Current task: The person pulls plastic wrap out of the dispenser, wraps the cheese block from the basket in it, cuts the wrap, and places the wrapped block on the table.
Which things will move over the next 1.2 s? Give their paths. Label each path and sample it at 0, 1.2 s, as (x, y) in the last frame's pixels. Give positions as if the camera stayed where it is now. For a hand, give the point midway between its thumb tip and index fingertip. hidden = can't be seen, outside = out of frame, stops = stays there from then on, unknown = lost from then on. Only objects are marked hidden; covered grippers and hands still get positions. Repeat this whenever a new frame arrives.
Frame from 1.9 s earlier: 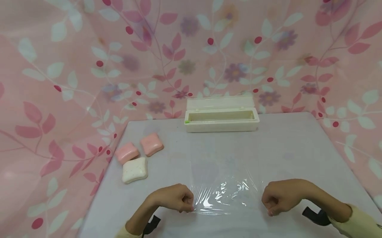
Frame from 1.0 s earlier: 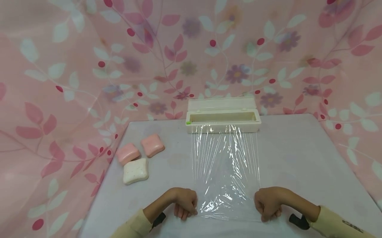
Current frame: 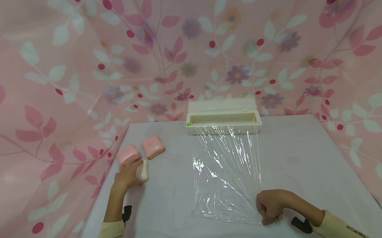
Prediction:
white cheese block: (140, 171) (178, 160)
left hand: (140, 173) (177, 161)

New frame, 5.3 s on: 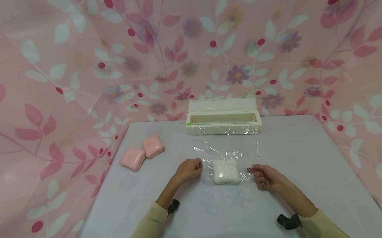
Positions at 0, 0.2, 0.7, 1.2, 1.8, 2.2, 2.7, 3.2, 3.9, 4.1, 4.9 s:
white cheese block: (226, 171) (226, 171) (226, 171) (226, 172) (225, 149) (224, 141) (224, 139) stops
clear plastic wrap sheet: (226, 159) (226, 160) (226, 159) (226, 156) (225, 144) (224, 140) stops
left hand: (199, 169) (197, 163) (216, 181) (214, 180) (215, 146) (215, 137) (214, 133) (193, 127) (191, 125) stops
right hand: (250, 169) (259, 163) (236, 172) (236, 175) (233, 145) (231, 136) (230, 133) (232, 129) (226, 129) (218, 126) (187, 124)

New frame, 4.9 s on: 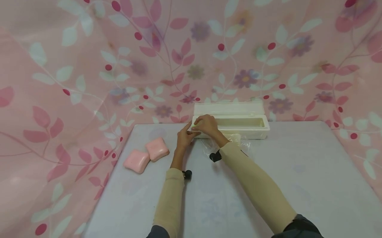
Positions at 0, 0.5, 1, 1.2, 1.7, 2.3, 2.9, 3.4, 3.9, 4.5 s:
white cheese block: (232, 141) (232, 141) (232, 141) (232, 141) (232, 141) (232, 141) (232, 141) (230, 152) stops
clear plastic wrap sheet: (231, 142) (231, 142) (231, 142) (231, 142) (231, 142) (231, 142) (230, 147) (231, 152) stops
green slide cutter: (194, 126) (199, 128) (266, 127) stops
left hand: (194, 127) (195, 126) (195, 127) (195, 127) (193, 130) (195, 131) (202, 140) (204, 152) (206, 155) (213, 155)
right hand: (192, 127) (199, 127) (265, 128) (266, 127) (264, 128) (264, 130) (259, 141) (259, 154) (254, 154) (243, 158)

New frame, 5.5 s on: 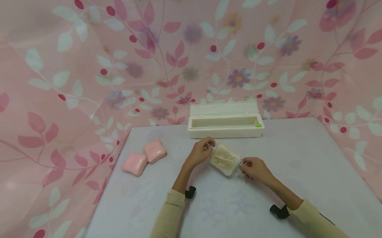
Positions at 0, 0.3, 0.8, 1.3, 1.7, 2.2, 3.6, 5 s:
white cheese block: (225, 160) (226, 169) (227, 179) stops
clear plastic wrap sheet: (226, 161) (227, 171) (227, 181) stops
left hand: (212, 147) (220, 152) (226, 161) (225, 158) (222, 187) (222, 203) (223, 191) (223, 190)
right hand: (240, 169) (235, 188) (230, 200) (234, 204) (236, 197) (231, 207) (227, 193) (228, 192)

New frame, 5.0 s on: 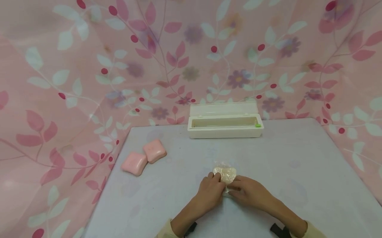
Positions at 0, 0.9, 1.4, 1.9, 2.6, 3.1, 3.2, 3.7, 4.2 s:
white cheese block: (225, 179) (225, 176) (221, 174) (225, 172) stops
left hand: (223, 190) (233, 183) (225, 188) (221, 178) (221, 187) (222, 187) (222, 188) (220, 188) (222, 175)
right hand: (228, 192) (246, 176) (248, 178) (245, 182) (231, 195) (229, 194) (229, 195) (229, 192) (232, 177)

